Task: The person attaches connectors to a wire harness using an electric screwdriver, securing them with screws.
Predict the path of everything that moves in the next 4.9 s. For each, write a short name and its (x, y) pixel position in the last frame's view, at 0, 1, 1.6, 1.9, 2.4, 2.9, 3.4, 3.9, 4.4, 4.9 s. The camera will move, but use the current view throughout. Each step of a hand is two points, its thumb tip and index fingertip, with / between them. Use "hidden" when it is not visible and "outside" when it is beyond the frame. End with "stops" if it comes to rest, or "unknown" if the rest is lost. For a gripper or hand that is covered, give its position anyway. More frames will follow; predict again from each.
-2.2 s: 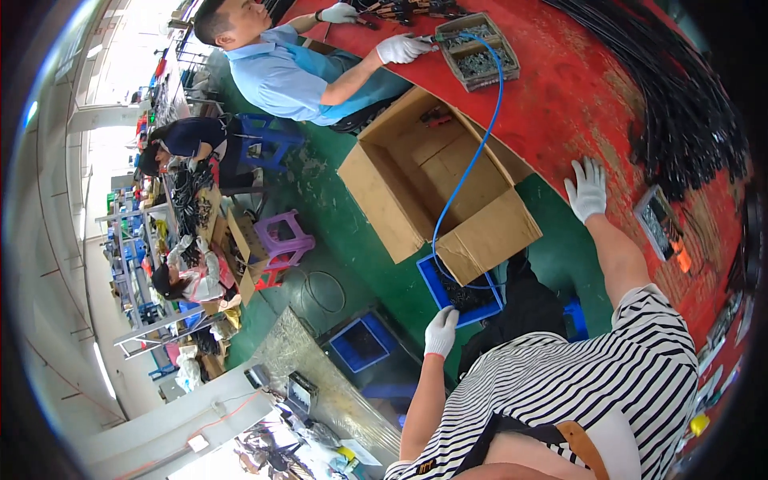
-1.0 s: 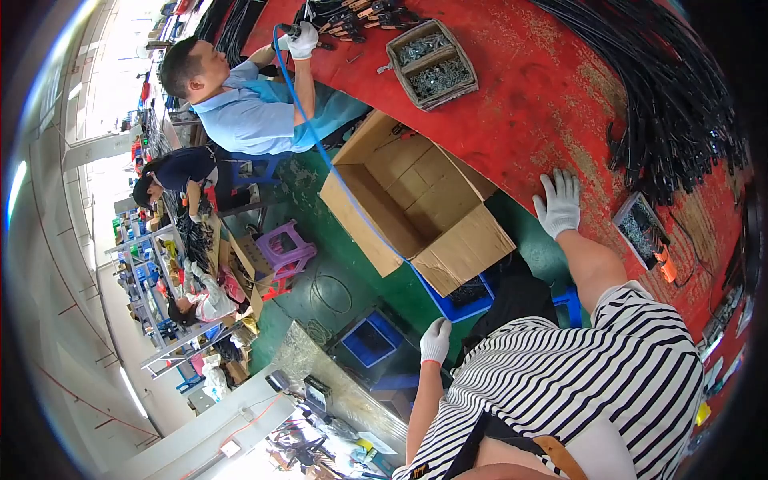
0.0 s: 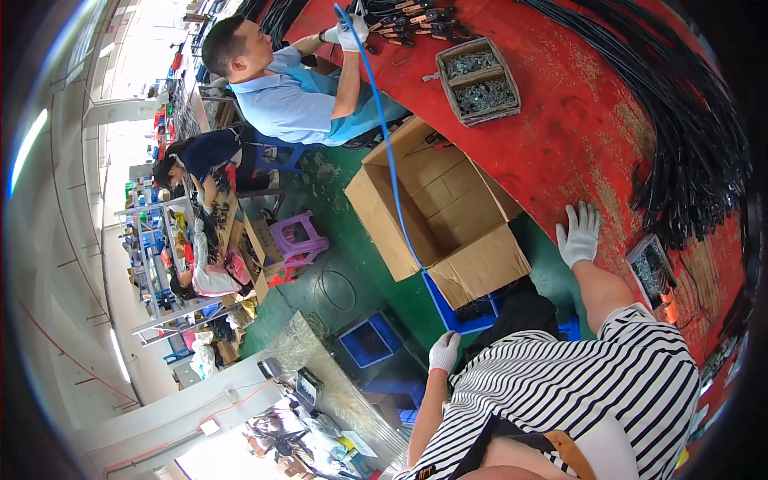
left hand: (456, 336)/(452, 333) (444, 337)/(441, 335) (433, 352)/(431, 349) (430, 354)/(429, 350) (405, 353)/(407, 351) (410, 334)/(412, 331) (415, 348)/(416, 345) (424, 344)/(425, 341) (420, 345)/(420, 341) (421, 349)/(422, 345)
right hand: (561, 225)/(571, 204) (564, 226)/(574, 206) (561, 220)/(571, 201) (557, 235)/(570, 223) (522, 339)/(529, 337) (521, 331)/(526, 330) (523, 319)/(532, 315) (517, 316)/(522, 312) (524, 323)/(529, 321) (517, 314)/(522, 311)

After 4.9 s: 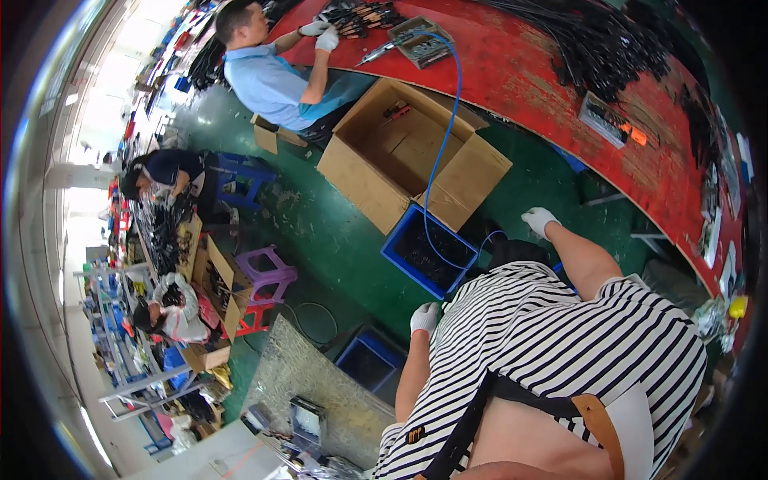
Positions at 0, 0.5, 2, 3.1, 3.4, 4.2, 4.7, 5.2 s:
left hand: (435, 302)/(433, 304) (441, 307)/(440, 308) (414, 297)/(415, 299) (455, 238)/(449, 245) (462, 237)/(455, 245) (469, 246)/(464, 253) (460, 257)/(454, 262) (443, 289)/(441, 290)
right hand: (521, 216)/(523, 218) (523, 213)/(524, 214) (464, 145)/(466, 137) (513, 108)/(517, 96) (515, 108)/(519, 96) (516, 108)/(521, 97) (510, 108)/(515, 100) (528, 132)/(532, 125)

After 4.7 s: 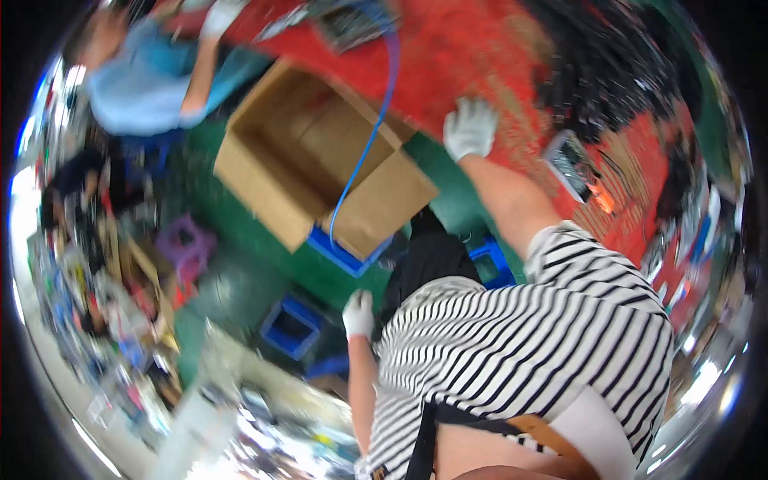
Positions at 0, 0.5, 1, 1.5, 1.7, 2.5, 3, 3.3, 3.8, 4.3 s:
left hand: (366, 293)/(361, 291) (351, 312)/(350, 305) (313, 339)/(317, 339) (342, 324)/(343, 319) (338, 332)/(339, 328) (337, 324)/(338, 320) (333, 330)/(329, 324) (310, 316)/(312, 311) (278, 326)/(281, 323) (282, 308)/(284, 302)
right hand: (453, 115)/(463, 102) (468, 156)/(477, 143) (450, 284)/(459, 274) (408, 281)/(414, 270) (411, 266)/(418, 258) (408, 247)/(412, 241) (295, 305)/(270, 286) (185, 360)/(168, 358) (393, 300)/(402, 298) (326, 299)/(332, 286)

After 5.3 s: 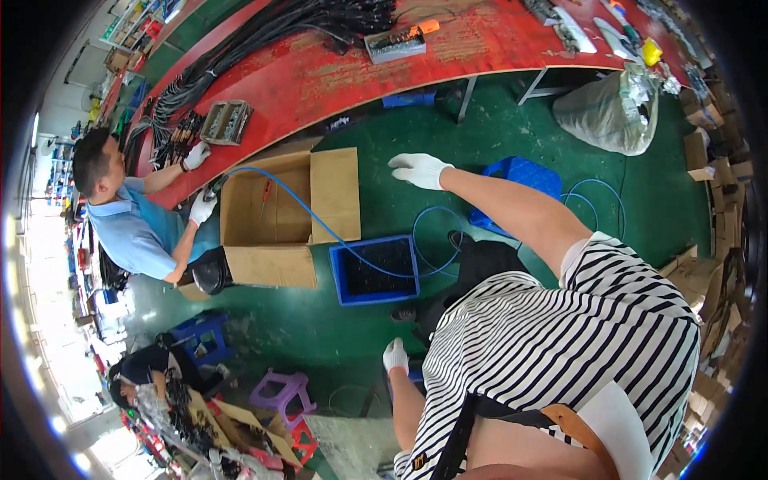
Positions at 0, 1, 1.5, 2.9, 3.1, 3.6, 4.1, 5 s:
left hand: (396, 338)/(399, 339) (454, 326)/(452, 327) (439, 318)/(437, 320) (380, 197)/(385, 203) (343, 160)/(346, 167) (299, 128)/(304, 134) (312, 124)/(315, 133) (331, 133)/(333, 147)
right hand: (396, 174)/(393, 167) (517, 201)/(512, 197) (561, 223)/(559, 223) (413, 72)/(410, 75) (398, 71)/(395, 73) (364, 65)/(365, 67) (380, 80)/(383, 81) (378, 82)/(380, 84)

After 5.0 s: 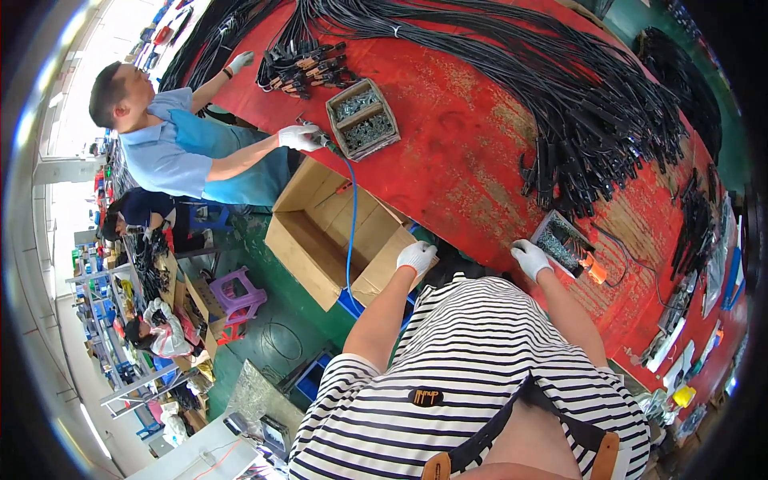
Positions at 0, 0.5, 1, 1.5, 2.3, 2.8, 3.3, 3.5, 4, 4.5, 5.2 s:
black cable bundle with copper-tipped connectors: (292, 48) (292, 48) (292, 48) (292, 48) (292, 48) (292, 48) (292, 48) (310, 82) (437, 99) (428, 104) (439, 112)
left hand: (435, 248)/(428, 249) (438, 256)/(431, 256) (433, 263)/(425, 263) (433, 262)/(425, 261) (415, 267)/(409, 264) (428, 257)/(421, 254) (314, 203)/(318, 199) (314, 161)/(330, 139) (452, 143)/(477, 152) (437, 145)/(460, 152) (427, 186)/(427, 185)
right hand: (513, 251)/(514, 245) (514, 251)/(515, 245) (513, 250)/(514, 244) (514, 250)/(514, 244) (503, 247)/(503, 243) (517, 252)/(517, 247) (509, 165)/(505, 154) (433, 116)/(420, 114) (496, 133)/(485, 147) (485, 129)/(492, 139) (509, 144)/(502, 153)

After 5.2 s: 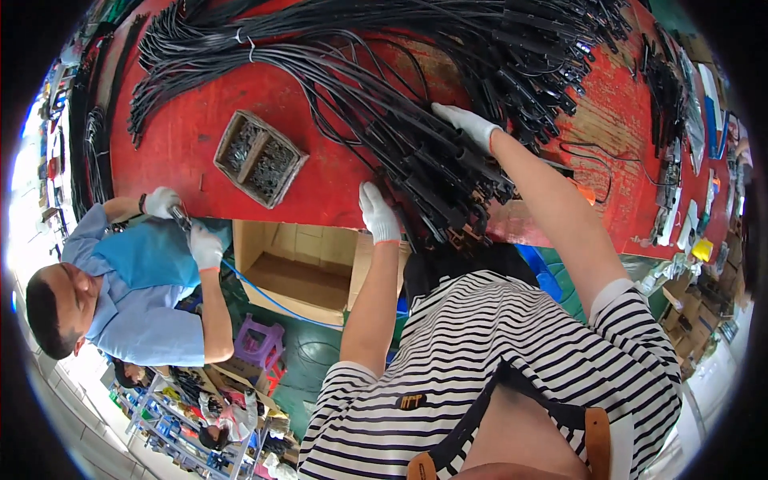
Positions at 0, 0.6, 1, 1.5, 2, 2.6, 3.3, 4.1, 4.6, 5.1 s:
black cable bundle with copper-tipped connectors: (336, 86) (326, 114) (301, 125) (325, 159) (395, 132) (304, 110) (296, 63) (341, 67) (328, 77) (288, 87)
large black cable bundle with black connectors: (414, 22) (414, 22) (414, 22) (414, 22) (414, 22) (414, 22) (414, 22) outside outside outside
left hand: (366, 187)/(365, 182) (422, 188)/(410, 177) (374, 166)/(379, 169) (375, 179)/(369, 186) (378, 178)/(363, 186) (381, 191)/(367, 200) (381, 201)/(372, 200) (375, 197)/(373, 195) (374, 202)/(372, 202) (396, 197)/(377, 191)
right hand: (434, 104)/(429, 110) (413, 105)/(425, 118) (357, 93)/(379, 92) (450, 96)/(443, 92) (517, 165)/(513, 153) (390, 84)/(412, 85) (337, 113)/(328, 102) (463, 105)/(457, 91) (466, 67)/(455, 54) (416, 166)/(409, 123)

